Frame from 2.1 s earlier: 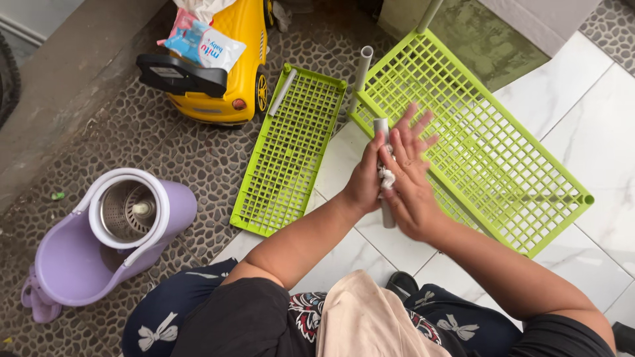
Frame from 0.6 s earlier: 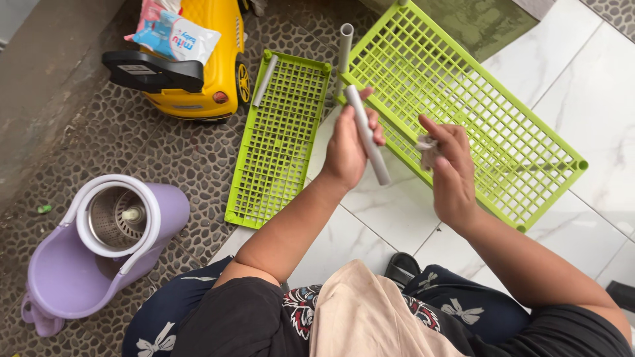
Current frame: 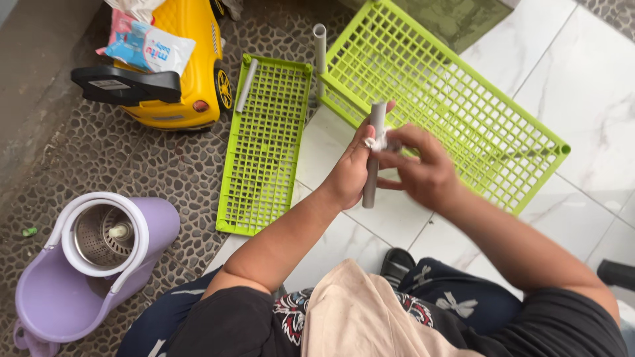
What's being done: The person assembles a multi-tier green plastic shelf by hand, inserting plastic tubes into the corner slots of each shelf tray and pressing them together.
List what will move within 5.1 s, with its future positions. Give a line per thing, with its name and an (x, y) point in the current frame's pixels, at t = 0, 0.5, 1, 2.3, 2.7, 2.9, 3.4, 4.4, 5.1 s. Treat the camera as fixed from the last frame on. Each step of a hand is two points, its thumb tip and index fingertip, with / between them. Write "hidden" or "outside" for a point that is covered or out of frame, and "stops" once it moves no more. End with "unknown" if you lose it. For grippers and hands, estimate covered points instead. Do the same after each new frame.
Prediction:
grey plastic tube: (374, 155) (378, 173) (343, 143) (209, 92) (302, 96) (368, 127) (550, 226) (529, 228) (519, 224)
crumpled white wipe: (377, 143) (380, 138) (361, 182) hidden hidden hidden hidden hidden hidden
left hand: (366, 126)/(386, 102) (364, 144)/(408, 126) (338, 114)/(365, 122) (198, 75)/(213, 65) (308, 101)/(315, 97) (372, 138)/(379, 123) (447, 188)/(450, 161) (491, 196)/(505, 177) (295, 172)/(296, 153)
right hand: (387, 162)/(376, 149) (384, 163)/(382, 150) (363, 197)/(362, 185) (268, 75)/(265, 67) (319, 128)/(313, 110) (370, 152)/(366, 147) (526, 200)/(512, 210) (515, 201)/(514, 210) (354, 239)/(338, 218)

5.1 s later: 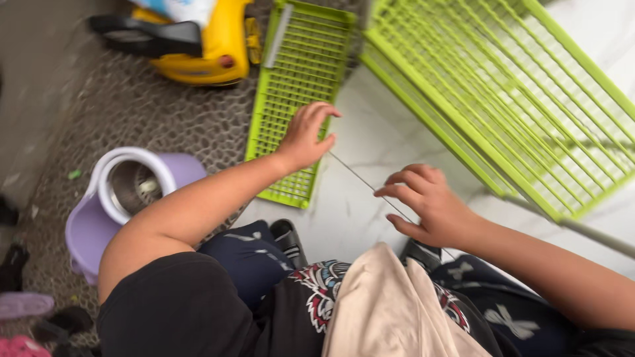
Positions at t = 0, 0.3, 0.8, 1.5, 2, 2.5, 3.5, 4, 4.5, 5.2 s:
grey plastic tube: (278, 36) (278, 36) (278, 36) (304, 102) (432, 101) outside outside outside outside outside
green plastic shelf tray: (300, 102) (296, 102) (317, 112) (351, 117) (351, 117) (351, 117) (351, 117) (351, 117) (351, 117) (331, 122)
left hand: (332, 136)/(334, 114) (264, 125)/(251, 107) (282, 99)/(280, 78) (300, 104)/(307, 97) (395, 108)/(398, 92) (580, 130)/(605, 102) (575, 148)/(612, 95) (579, 139)/(620, 93) (344, 76)/(327, 60) (280, 109)/(270, 103)
right hand: (392, 218)/(378, 195) (327, 153)/(327, 126) (349, 126)/(350, 89) (342, 116)/(339, 88) (429, 117)/(423, 102) outside outside outside unknown

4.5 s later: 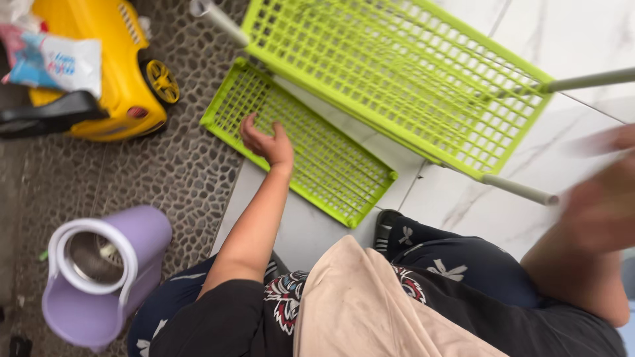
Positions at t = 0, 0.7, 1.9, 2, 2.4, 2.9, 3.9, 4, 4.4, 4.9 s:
green plastic shelf tray: (300, 142) (289, 152) outside (377, 18) (407, 26) (420, 27) (404, 29) (405, 29) (405, 29) outside
left hand: (275, 121)/(253, 114) (235, 161)/(225, 158) (14, 176)/(48, 50) (88, 169)/(105, 41) (268, 88)/(258, 22) (305, 56)/(312, 6) (301, 54)/(310, 9) (302, 57)/(309, 12) (303, 58)/(309, 8) (276, 19)/(301, 3)

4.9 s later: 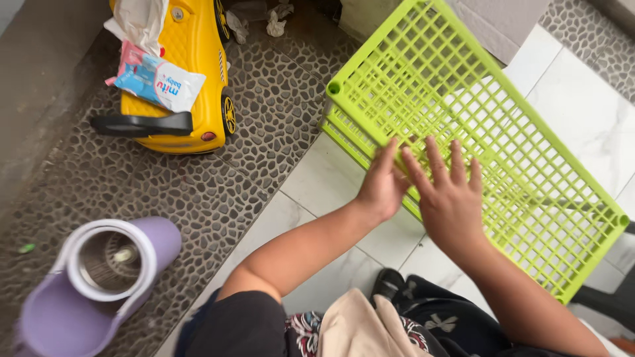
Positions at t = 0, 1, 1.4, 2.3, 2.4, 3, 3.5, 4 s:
green plastic shelf tray: (478, 151) (560, 120) (538, 45) (495, 38) (497, 42) (559, 77) (567, 150) (577, 204)
left hand: (390, 142)/(402, 133) (371, 85)/(349, 69) (380, 39)/(355, 19) (397, 10)/outside (396, 12)/outside (399, 23)/outside (584, 204)/(619, 150) (564, 327)/(611, 324)
right hand: (428, 188)/(405, 149) (455, 169)/(471, 77) outside outside outside outside (564, 308)/(557, 296) (521, 311)/(524, 298)

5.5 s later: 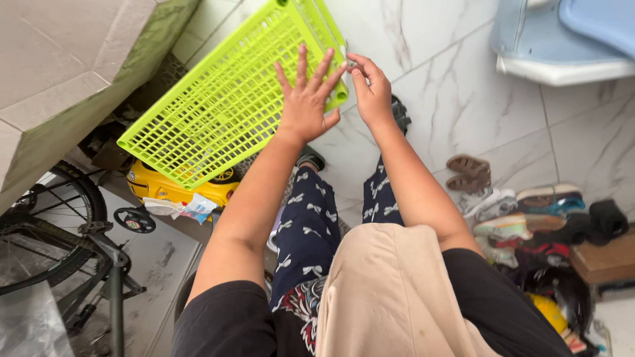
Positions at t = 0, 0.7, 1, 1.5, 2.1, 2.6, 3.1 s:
green plastic shelf tray: (238, 94) (228, 109) (227, 108) (231, 113) (227, 135) (221, 136) (231, 138)
green multi-tier shelf frame: (248, 79) (248, 79) (248, 79) (248, 79) (248, 79) (248, 79) (273, 104)
left hand: (336, 112)/(345, 67) (337, 28)/outside outside (312, 7)/outside (195, 120)/(148, 113) (182, 138)/(125, 135) (170, 197)/(177, 187)
right hand: (356, 74)/(350, 57) (333, 64)/(341, 33) (334, 61)/(342, 34) (334, 64)/(346, 36) (247, 80)/(264, 16) (295, 67)/(314, 19) (340, 113)/(343, 102)

